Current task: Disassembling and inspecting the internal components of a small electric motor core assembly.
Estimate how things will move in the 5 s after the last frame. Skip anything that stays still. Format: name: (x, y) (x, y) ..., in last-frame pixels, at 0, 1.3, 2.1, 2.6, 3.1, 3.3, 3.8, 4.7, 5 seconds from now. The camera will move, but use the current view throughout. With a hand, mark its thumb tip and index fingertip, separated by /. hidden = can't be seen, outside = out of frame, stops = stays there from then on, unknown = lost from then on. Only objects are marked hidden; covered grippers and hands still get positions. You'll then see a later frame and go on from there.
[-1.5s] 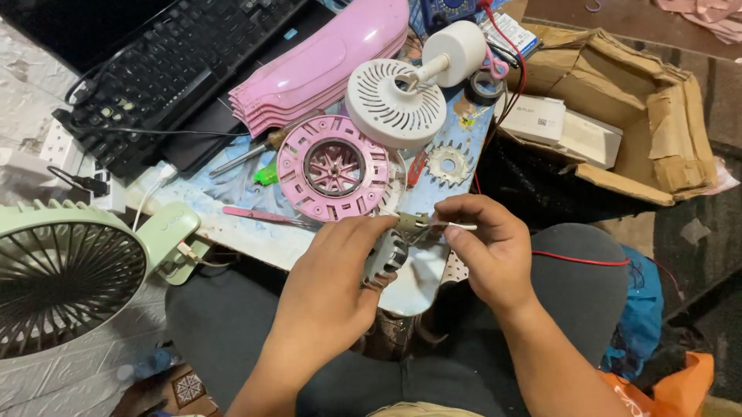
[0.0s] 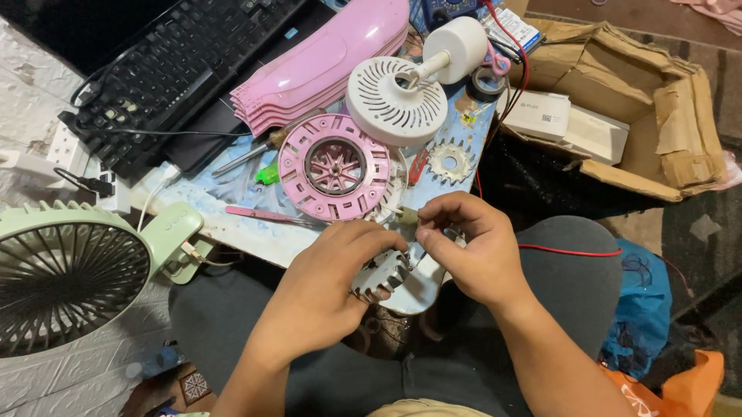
grey toothed metal stator plate: (379, 275) (364, 267) (374, 274) (370, 270) (367, 268) (364, 265) (373, 261) stops
left hand: (349, 296)/(403, 246) (356, 290)/(375, 234) (392, 286)/(401, 236) (385, 295)/(385, 231) (380, 298)/(350, 212) (373, 297)/(354, 222) (381, 293)/(369, 229) stops
right hand: (422, 231)/(422, 218) (402, 274)/(407, 258) (412, 241)/(403, 239) (414, 234)/(409, 237) (409, 234)/(404, 238) (409, 232)/(396, 230) (408, 231)/(394, 229) (407, 236)/(404, 237) (406, 235)/(405, 238)

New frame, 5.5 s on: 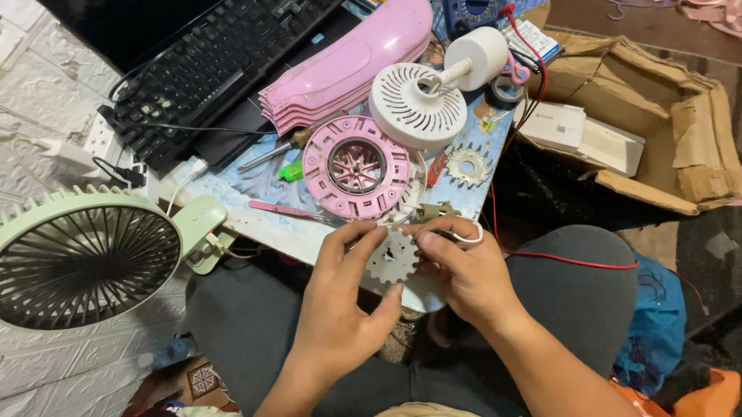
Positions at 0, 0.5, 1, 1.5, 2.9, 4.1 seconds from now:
grey toothed metal stator plate: (391, 256) (393, 264) (394, 257) (394, 256) (388, 272) (388, 280)
left hand: (398, 283)/(385, 232) (395, 291)/(392, 237) (395, 285)/(393, 229) (401, 284)/(391, 231) (380, 258)/(379, 230) (375, 254)/(386, 239)
right hand: (423, 235)/(419, 236) (427, 230)/(422, 235) (427, 234)/(425, 235) (428, 231)/(425, 235) (420, 246)/(419, 246) (411, 286)/(407, 242)

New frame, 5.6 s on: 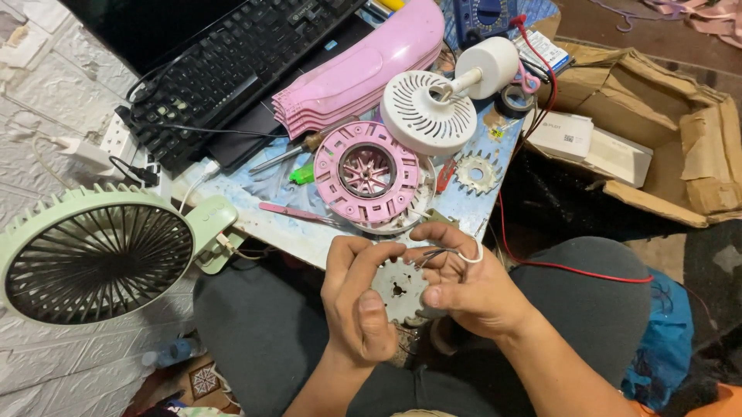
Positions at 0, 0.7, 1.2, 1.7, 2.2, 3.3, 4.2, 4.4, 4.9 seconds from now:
grey toothed metal stator plate: (399, 291) (398, 297) (399, 302) (396, 304) (389, 308) (395, 299) (387, 298) (390, 300) (385, 292)
left hand: (370, 292)/(398, 247) (372, 316)/(400, 255) (375, 329)/(406, 257) (385, 330)/(403, 262) (359, 321)/(401, 262) (370, 297)/(403, 258) (339, 300)/(388, 263) (343, 307)/(389, 268) (333, 296)/(385, 262)
right hand: (430, 296)/(416, 236) (427, 301)/(416, 233) (435, 297)/(414, 240) (436, 277)/(428, 271) (432, 275)/(425, 270) (430, 269)/(424, 266) stops

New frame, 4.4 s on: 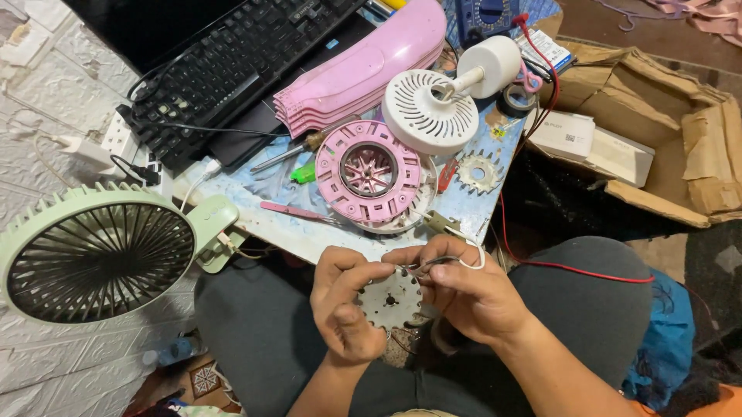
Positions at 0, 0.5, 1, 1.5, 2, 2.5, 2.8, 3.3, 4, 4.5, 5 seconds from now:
grey toothed metal stator plate: (391, 300) (386, 292) (392, 289) (392, 287) (390, 285) (391, 285) (393, 285) (398, 277) (395, 272) (395, 268) (364, 260)
left hand: (343, 307)/(390, 267) (334, 296)/(386, 262) (370, 280)/(387, 256) (373, 271)/(388, 251) (368, 268)/(383, 246) (367, 268)/(383, 251) (367, 271)/(386, 253) (437, 296)/(381, 227) (419, 293)/(391, 244) (419, 294)/(395, 243) (352, 280)/(355, 228)
right hand: (431, 271)/(429, 270) (429, 270)/(429, 269) (430, 270)/(424, 265) (430, 270)/(425, 265) (429, 270)/(422, 269) (428, 270)/(422, 268) (427, 267)/(424, 266) (436, 259)/(430, 257) (434, 255)/(436, 253) (434, 255)/(432, 255) (443, 254)/(438, 250)

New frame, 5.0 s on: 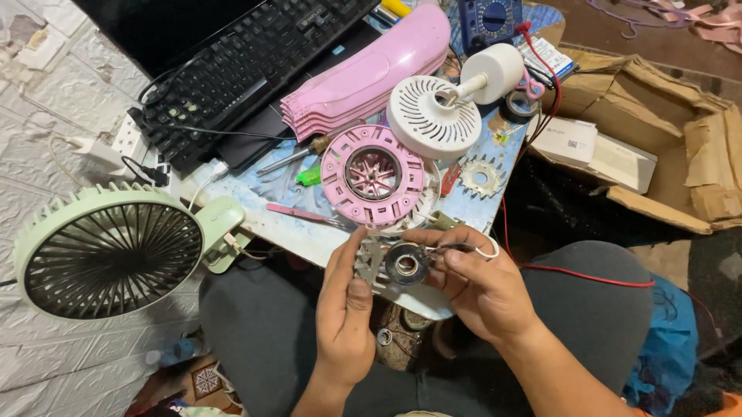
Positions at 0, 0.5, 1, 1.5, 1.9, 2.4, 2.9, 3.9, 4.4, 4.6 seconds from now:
grey toothed metal stator plate: (370, 261) (375, 262) (375, 263) (386, 268) (386, 273) (394, 268) (394, 266) (391, 265) stops
black coil bobbin with tan tape: (406, 264) (408, 261) (413, 260) (450, 257) (468, 259) (421, 263) (411, 268) (405, 265) (401, 271) (426, 253)
left hand: (358, 279)/(361, 229) (353, 270)/(363, 229) (351, 269)/(365, 228) (362, 271)/(377, 235) (365, 272)/(380, 233) (407, 286)/(388, 236) (406, 282)/(389, 232) (394, 281)/(387, 233) (379, 277)/(382, 234) (380, 276)/(380, 232)
right hand: (447, 255)/(443, 252) (440, 266)/(445, 254) (435, 267)/(442, 245) (456, 257)/(442, 233) (468, 246)/(451, 229) (442, 252)/(438, 235) (431, 263)/(431, 238) (407, 286)/(422, 228) (405, 298)/(427, 226) (448, 275)/(450, 207)

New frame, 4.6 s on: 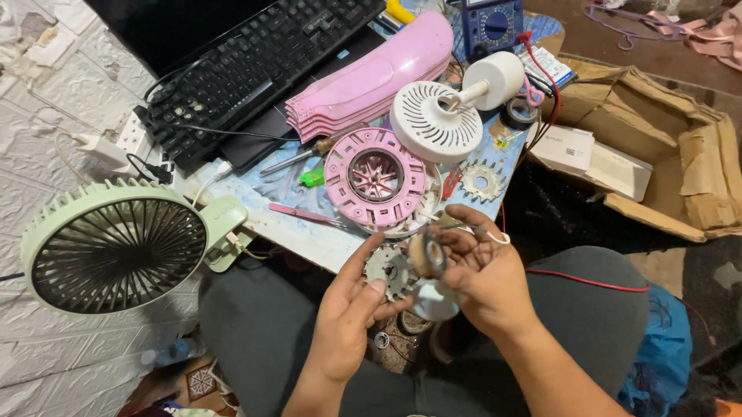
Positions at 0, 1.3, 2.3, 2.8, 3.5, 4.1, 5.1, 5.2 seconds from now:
grey toothed metal stator plate: (390, 270) (388, 262) (387, 264) (386, 263) (389, 254) (386, 257) (369, 249) (371, 250)
black coil bobbin with tan tape: (428, 255) (406, 259) (396, 264) (394, 265) (400, 254) (390, 260) (373, 251) (374, 251)
left hand: (382, 277)/(382, 234) (383, 268)/(385, 228) (375, 271)/(382, 229) (385, 273)/(386, 228) (396, 268)/(388, 234) (384, 264)/(383, 232) (368, 259)/(362, 230) (369, 260)/(364, 231)
right hand: (450, 277)/(451, 210) (422, 280)/(421, 229) (405, 284)/(405, 241) (402, 285)/(404, 241) (408, 277)/(417, 234) (413, 278)/(413, 264) (489, 212)/(494, 186) (492, 207)/(487, 198)

